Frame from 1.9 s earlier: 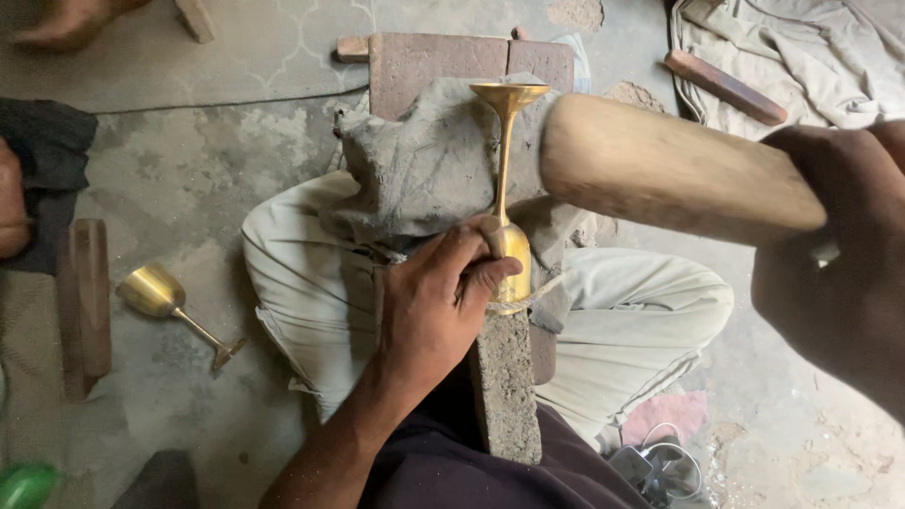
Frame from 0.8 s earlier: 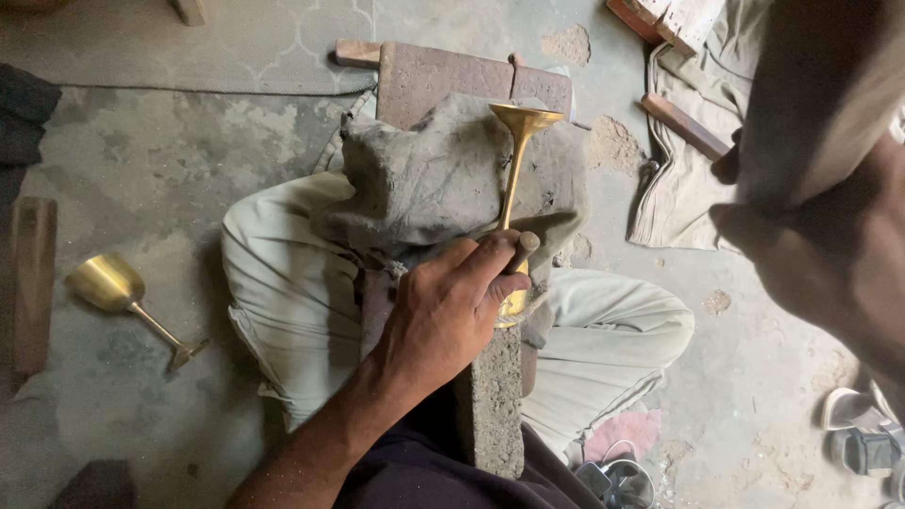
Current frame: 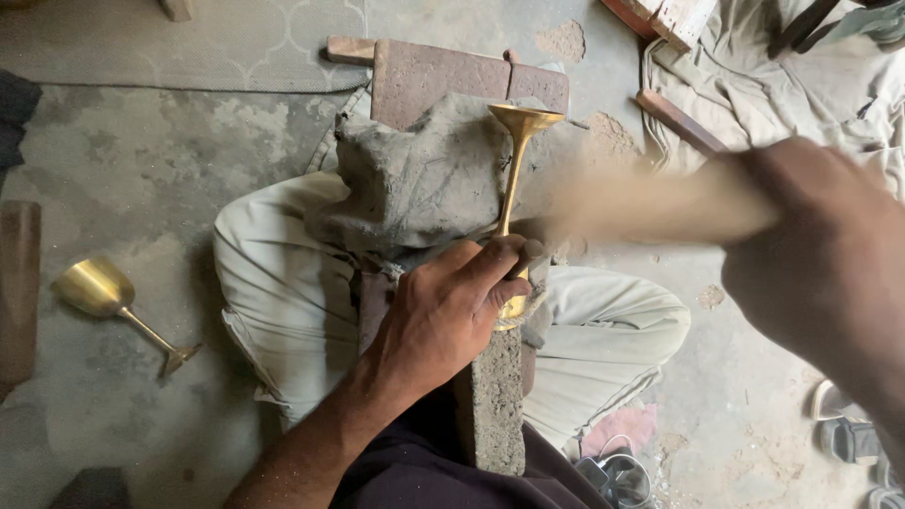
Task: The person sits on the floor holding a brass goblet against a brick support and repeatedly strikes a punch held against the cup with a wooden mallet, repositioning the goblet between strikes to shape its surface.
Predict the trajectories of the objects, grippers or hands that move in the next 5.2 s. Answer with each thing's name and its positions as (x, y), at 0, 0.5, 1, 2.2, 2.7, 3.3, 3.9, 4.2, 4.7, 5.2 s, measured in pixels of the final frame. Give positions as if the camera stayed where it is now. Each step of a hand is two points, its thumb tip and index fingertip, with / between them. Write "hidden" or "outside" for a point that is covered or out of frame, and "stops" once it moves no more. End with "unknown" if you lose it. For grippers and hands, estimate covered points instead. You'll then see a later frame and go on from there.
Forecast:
wooden mallet stick: (672, 205) (662, 221) (723, 242) (569, 214) (573, 211) (570, 226) (638, 239) (723, 163) (672, 241) (772, 202)
small metal punch: (527, 256) (530, 261) (536, 266) (499, 269) (509, 265) (503, 268) (497, 270) (498, 278) (503, 269) (519, 274)
brass goblet: (506, 222) (508, 223) (509, 222) (521, 224) stops
left hand: (527, 292)/(524, 242) (528, 294)/(532, 251) (525, 303)/(521, 237) (526, 286)/(510, 256) (527, 289)/(518, 251) (526, 298)/(530, 251) (513, 298)/(505, 267) (520, 308)/(508, 277) (522, 303)/(512, 267) (530, 305)/(524, 260)
right hand: (743, 213)/(728, 187) (761, 248)/(753, 218) (770, 268)/(767, 248) (704, 238)/(690, 221) (711, 209)/(686, 203) (715, 243)/(690, 240) (736, 281)/(736, 260) (750, 286)/(761, 239) (822, 270)/(775, 211) (799, 251)/(789, 233)

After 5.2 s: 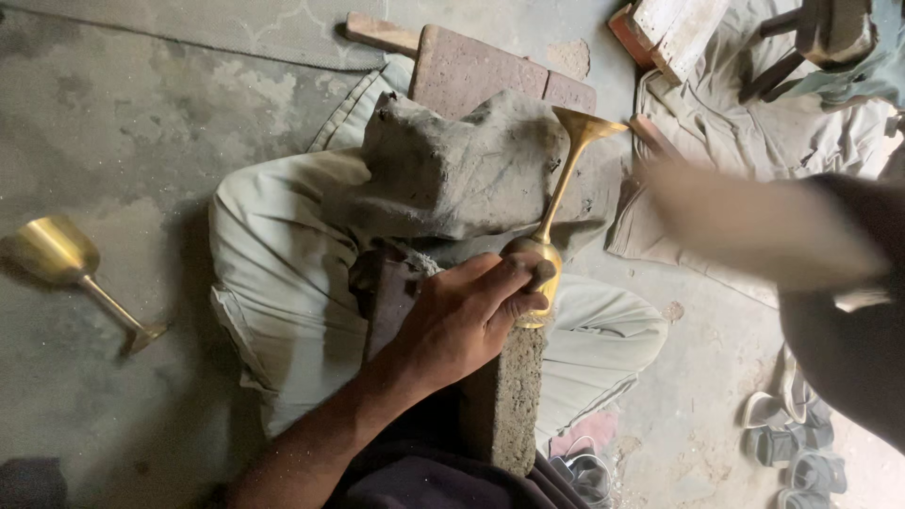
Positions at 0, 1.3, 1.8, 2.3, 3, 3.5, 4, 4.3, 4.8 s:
wooden mallet stick: (764, 229) (822, 189) (657, 268) (560, 243) (537, 219) (543, 260) (549, 206) (448, 166) (574, 187)
small metal punch: (539, 274) (541, 276) hidden hidden hidden hidden (452, 261) (448, 263) (451, 252)
brass goblet: (549, 222) (549, 225) (550, 223) (549, 224) (547, 228) (543, 226) (531, 229) (519, 213) (519, 221)
left hand: (545, 306)/(548, 262) (542, 300)/(547, 264) (528, 290)/(526, 258) (532, 302)/(529, 265) (521, 312)/(520, 282) (518, 321)/(527, 297) (483, 283)/(481, 273) (464, 287)/(449, 266) (478, 275)/(474, 237)
right hand: (784, 275)/(775, 258) (765, 286)/(769, 296) (776, 287)/(753, 271) (705, 257)/(696, 241) (671, 263)/(678, 258) (686, 272)/(684, 265) (591, 281)/(610, 256) (479, 254)/(530, 231) (528, 278)/(546, 261)

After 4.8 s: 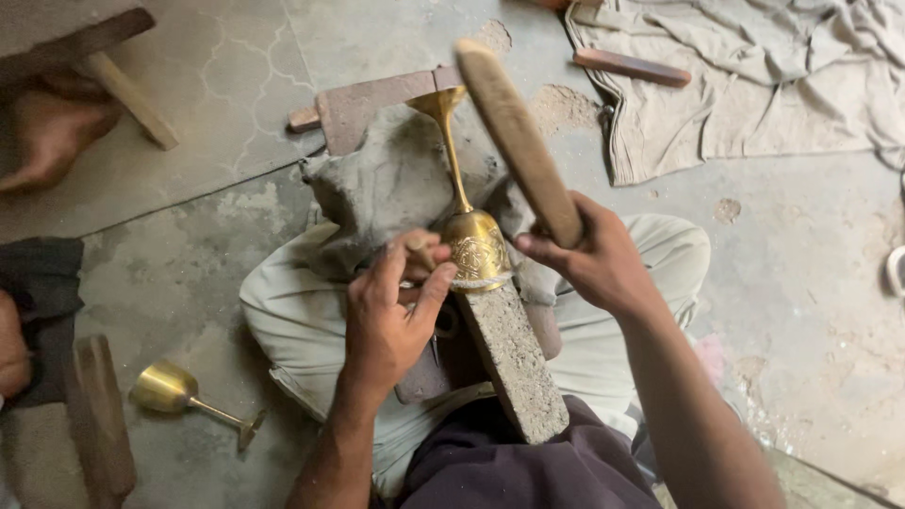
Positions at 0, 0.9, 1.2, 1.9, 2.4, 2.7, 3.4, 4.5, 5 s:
wooden mallet stick: (520, 146) (524, 215) (557, 175) (580, 165) (614, 139) (526, 243) (531, 247) (527, 264) (533, 251)
small metal punch: (420, 254) (495, 253) (500, 244) (502, 248) (504, 253) hidden hidden hidden hidden
left hand: (452, 263)/(435, 233) (511, 271)/(515, 240) (508, 270)/(508, 232) (506, 276)/(510, 238) (512, 283)/(523, 240) (513, 285)/(527, 252) (510, 287)/(522, 263) (503, 294)/(515, 276) (498, 299)/(505, 289)
right hand: (516, 246)/(537, 223) (639, 224)/(634, 197) (639, 235)/(642, 192) (631, 252)/(631, 213) (631, 267)/(634, 228) (645, 238)/(632, 213) (658, 244)/(644, 226) (661, 264)/(643, 254) (656, 273)/(644, 244)

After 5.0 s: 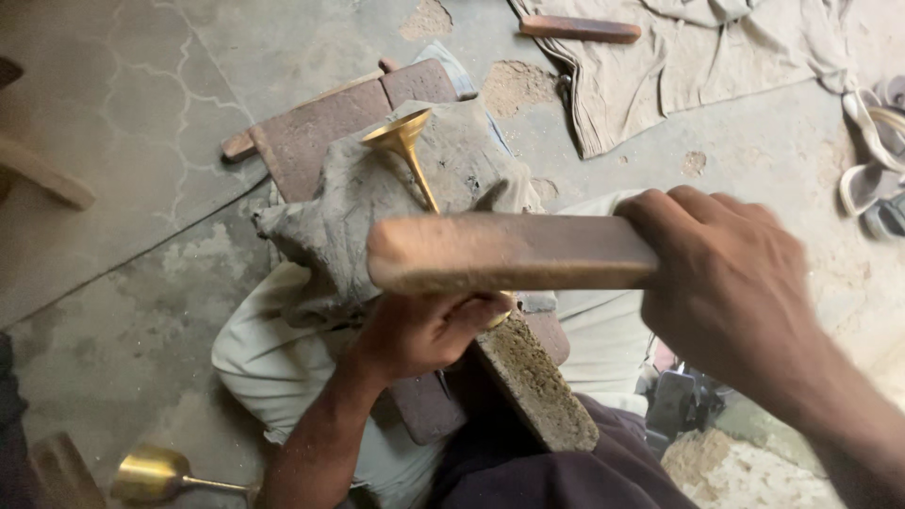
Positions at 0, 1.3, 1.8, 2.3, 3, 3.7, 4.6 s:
wooden mallet stick: (523, 253) (627, 249) (609, 205) (574, 201) (624, 189) (616, 222) (570, 187)
small metal punch: hidden (405, 325) (499, 257) (512, 249) (518, 249) (530, 253) (465, 289)
brass goblet: (438, 222) (418, 233) (421, 241) (423, 239) (417, 243) (420, 242) (421, 236)
left hand: (499, 314)/(504, 301) (446, 323)/(404, 298) (514, 281)/(499, 232) (524, 276)/(510, 230) (526, 283)/(508, 233) (531, 289)/(523, 242) (487, 293)/(467, 276)
right hand: (655, 257)/(637, 229) (615, 304)/(634, 276) (618, 256)/(627, 207) (632, 220)/(621, 177) (655, 238)/(643, 190) (675, 265)/(658, 219) (650, 207)/(631, 153)

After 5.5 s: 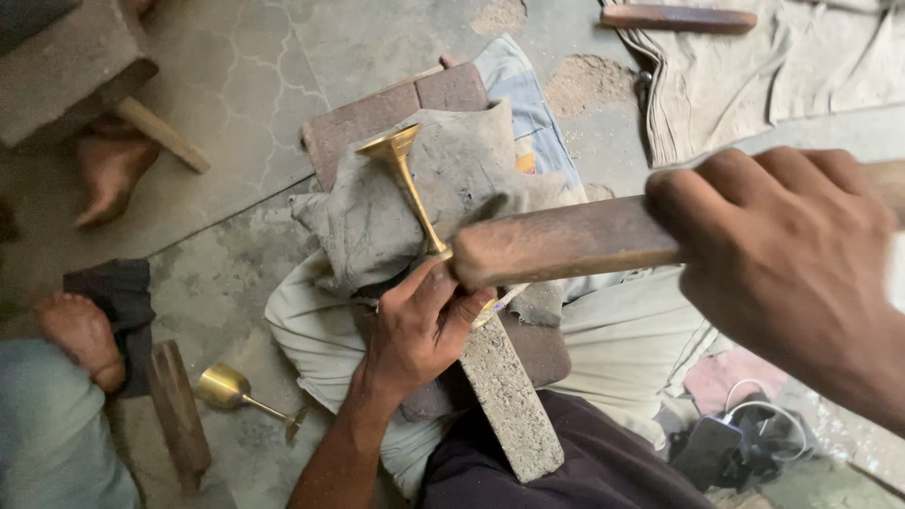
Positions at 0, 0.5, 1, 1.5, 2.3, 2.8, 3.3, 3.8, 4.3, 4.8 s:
wooden mallet stick: (594, 238) (604, 189) (585, 102) (527, 225) (515, 258) (481, 251) (513, 264) (524, 248) (623, 205) (630, 102)
left hand: (489, 296)/(474, 266) (477, 272)/(453, 246) (478, 271)/(454, 241) (470, 279)/(450, 257) (467, 302)/(456, 281) (472, 288)/(463, 296) (476, 290)/(463, 288) (481, 291)/(467, 294) (478, 281)/(462, 261) (488, 288)/(466, 251)
right hand: (700, 211)/(669, 192) (727, 166)/(683, 133) (659, 152)/(652, 84) (663, 185)/(609, 140) (665, 196)/(626, 161) (610, 179)/(555, 130) (663, 206)/(620, 174) (647, 198)/(609, 158) (721, 194)/(691, 141) (632, 208)/(630, 113)

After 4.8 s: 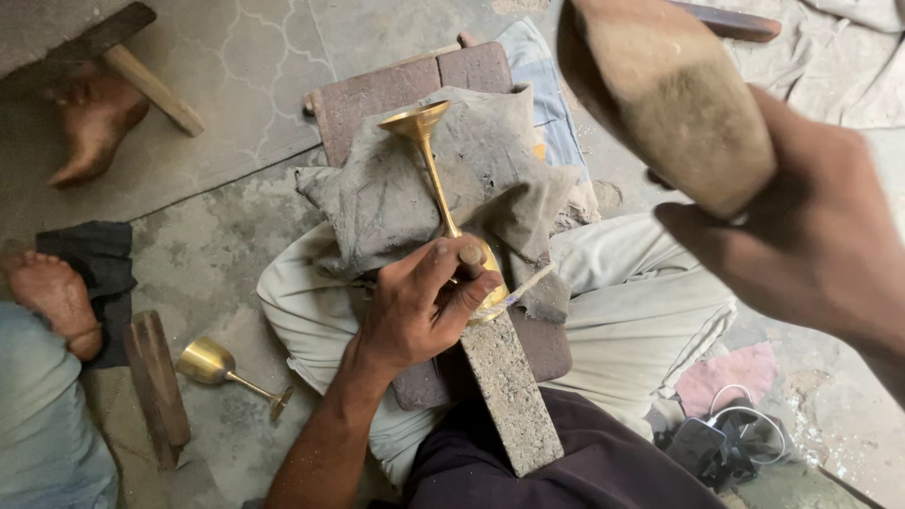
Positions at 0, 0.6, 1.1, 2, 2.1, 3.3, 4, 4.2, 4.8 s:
wooden mallet stick: (672, 99) (590, 229) (645, 248) (677, 186) (630, 229) (586, 217) (581, 228) (609, 199) (617, 209)
small metal punch: (470, 262) (502, 267) (527, 271) (513, 260) (505, 266) hidden hidden (473, 279) (481, 280)
left hand: (498, 280)/(479, 240) (508, 294)/(497, 264) (524, 304)/(537, 258) (518, 292)/(512, 254) (518, 293)/(508, 262) (495, 287)/(479, 256) (496, 289)/(478, 271) (496, 291)/(476, 273) (502, 305)/(493, 272)
right hand: (660, 209)/(671, 110) (694, 194)/(669, 178) (702, 254)/(693, 221) (712, 234)/(691, 192) (727, 232)/(706, 188) (716, 188)/(685, 174) (719, 198)/(673, 150) (727, 191)/(698, 150) (732, 191)/(719, 161)

